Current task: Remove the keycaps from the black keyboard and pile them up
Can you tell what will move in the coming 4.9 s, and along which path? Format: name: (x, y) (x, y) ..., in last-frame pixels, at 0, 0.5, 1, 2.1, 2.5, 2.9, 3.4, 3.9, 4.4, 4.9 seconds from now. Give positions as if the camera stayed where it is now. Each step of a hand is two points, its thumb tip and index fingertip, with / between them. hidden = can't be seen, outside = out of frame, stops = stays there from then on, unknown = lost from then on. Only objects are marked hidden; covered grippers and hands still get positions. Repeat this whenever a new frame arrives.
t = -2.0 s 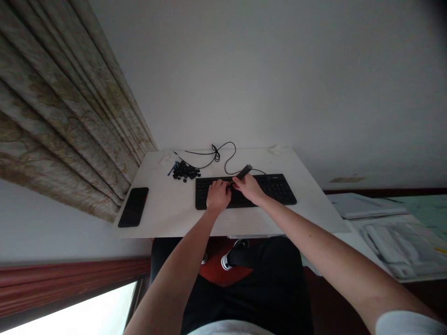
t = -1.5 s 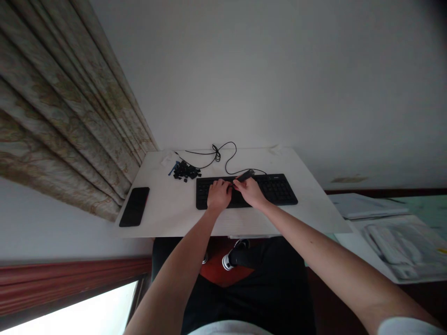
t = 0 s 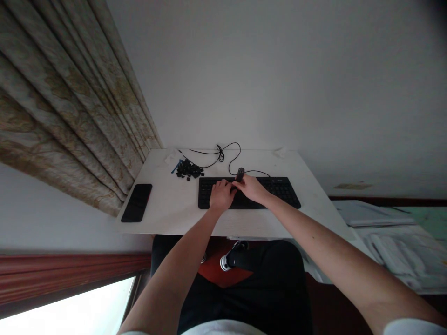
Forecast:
black keycap puller tool: (240, 176) (237, 175) (246, 163) (254, 176) (243, 175) (240, 173) (242, 152) (281, 193) stops
small black keycap: hidden hidden hidden hidden hidden hidden hidden (228, 180) (213, 169) (203, 168)
left hand: (235, 191)/(233, 188) (235, 191)/(232, 187) (235, 190)/(234, 187) (235, 189)/(235, 190) (231, 188)/(234, 187) (233, 191)/(235, 189) (234, 188)/(235, 187) (227, 184)/(232, 178) (214, 172)/(215, 169) (201, 171)/(205, 168)
right hand: (233, 184)/(235, 184) (231, 185)/(233, 185) (235, 172)/(238, 172) (242, 179)/(243, 180) (234, 183)/(235, 183) (230, 182)/(231, 183) (230, 163)/(235, 163) (272, 188)/(271, 190) stops

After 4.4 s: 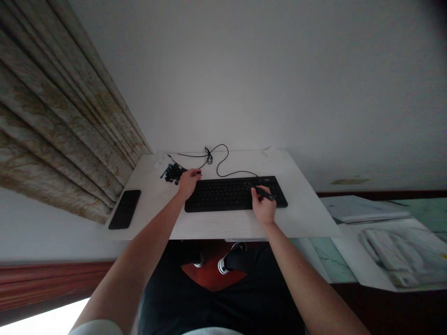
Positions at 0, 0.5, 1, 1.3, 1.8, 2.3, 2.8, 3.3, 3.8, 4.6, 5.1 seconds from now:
black keycap puller tool: (264, 194) (264, 194) (266, 194) (265, 193) (239, 175) (232, 173) (231, 173) (229, 174) (234, 172) (230, 176) (228, 176)
small black keycap: (200, 172) (190, 172) hidden hidden hidden hidden hidden hidden hidden hidden hidden
left hand: (200, 175)/(201, 171) (188, 175)/(193, 171) (221, 193)/(224, 189) (222, 192)/(223, 190) (223, 192)/(222, 188) (220, 190)/(222, 186) (223, 192)/(223, 189) stops
right hand: (254, 189)/(255, 189) (254, 189)/(255, 188) (255, 188)/(257, 188) (254, 189)/(256, 189) (228, 182)/(231, 184) (222, 183)/(225, 183) (222, 183)/(224, 183) (220, 182)/(222, 184) (224, 183)/(227, 183) (222, 184)/(224, 186) (222, 184)/(224, 186)

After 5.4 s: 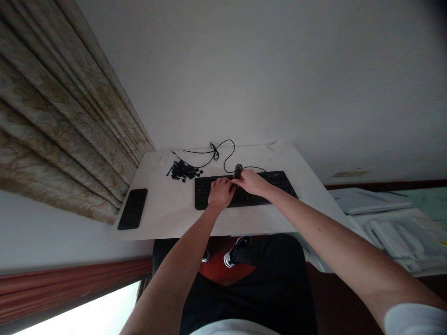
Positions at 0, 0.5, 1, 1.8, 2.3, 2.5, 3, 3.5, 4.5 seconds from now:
black keycap puller tool: (237, 172) (248, 150) (283, 188) (279, 186) (282, 186) (282, 187) (264, 171) (253, 170) (243, 166)
small black keycap: hidden hidden (229, 183) (196, 171) hidden hidden hidden hidden hidden
left hand: (234, 188)/(233, 185) (233, 187)/(233, 185) (229, 185)/(229, 186) (197, 173)/(195, 178) (235, 186)/(238, 184) (236, 186)/(239, 183) (236, 189)/(239, 183) (236, 189)/(236, 179) (237, 187)/(238, 186)
right hand: (232, 183)/(234, 185) (236, 162)/(240, 162) (271, 182)/(272, 183) (270, 183)/(270, 182) (271, 182)/(272, 182) (273, 183)/(273, 183) (253, 174)/(253, 176) (245, 177)/(245, 180) (236, 177)/(238, 177)

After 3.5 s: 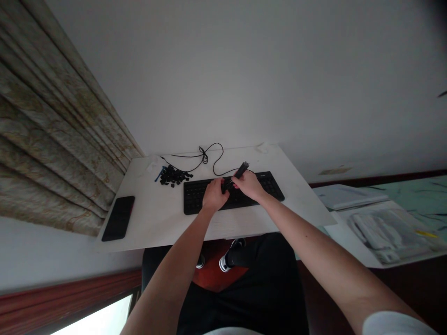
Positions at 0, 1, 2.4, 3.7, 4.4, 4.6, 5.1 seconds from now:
black keycap puller tool: (240, 171) (231, 168) (228, 145) (231, 173) (242, 152) (266, 172) (273, 187)
left hand: (225, 191)/(225, 181) (226, 189)/(227, 188) (228, 190)/(228, 188) (227, 190)/(227, 188) (225, 187)/(226, 183) (223, 186)/(225, 182) (219, 179)/(219, 177)
right hand: (232, 179)/(233, 181) (225, 179)/(226, 179) (223, 161)/(226, 160) (226, 181)/(225, 182) (230, 162)/(231, 163) (252, 173)/(252, 175) (261, 183)/(261, 183)

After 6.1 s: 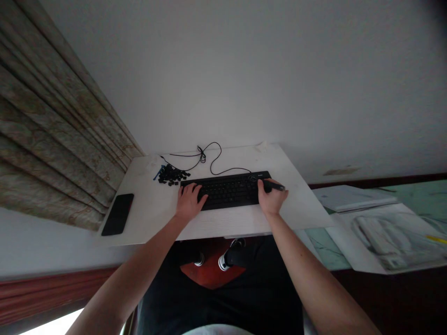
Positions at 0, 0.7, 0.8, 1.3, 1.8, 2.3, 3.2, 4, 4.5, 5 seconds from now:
black keycap puller tool: (273, 185) (278, 188) (278, 187) (280, 187) (280, 188) (246, 172) (231, 168) (229, 170) (227, 171) (246, 150)
left hand: (203, 194)/(201, 186) (195, 190)/(196, 184) (195, 190)/(195, 184) (201, 190)/(198, 181) (219, 186)/(221, 186) (222, 188)/(222, 183) stops
right hand: (261, 181)/(263, 182) (266, 182)/(266, 182) (266, 182)/(266, 182) (268, 181)/(266, 184) (269, 181)/(268, 183) (233, 176)/(236, 181) (223, 176)/(226, 179) (223, 178)/(226, 185) (223, 179)/(227, 186) (234, 158)/(236, 163)

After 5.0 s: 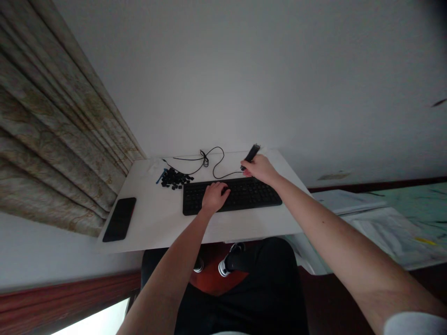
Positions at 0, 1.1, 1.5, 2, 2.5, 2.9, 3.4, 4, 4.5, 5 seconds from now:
black keycap puller tool: (251, 155) (278, 189) (279, 190) (280, 190) (252, 174) (242, 172) (242, 177) (242, 173) (240, 174) (246, 149)
left hand: (229, 191)/(227, 189) (186, 178)/(185, 184) (208, 182)/(209, 180) (232, 194)/(232, 190) stops
right hand: (240, 163)/(242, 168) (270, 185)/(269, 183) (270, 184)/(269, 183) (272, 184)/(270, 183) (242, 178)/(243, 183) (232, 179)/(236, 183) (233, 182)/(235, 186) (233, 180)/(237, 184) (234, 181)/(238, 187) (234, 162)/(237, 167)

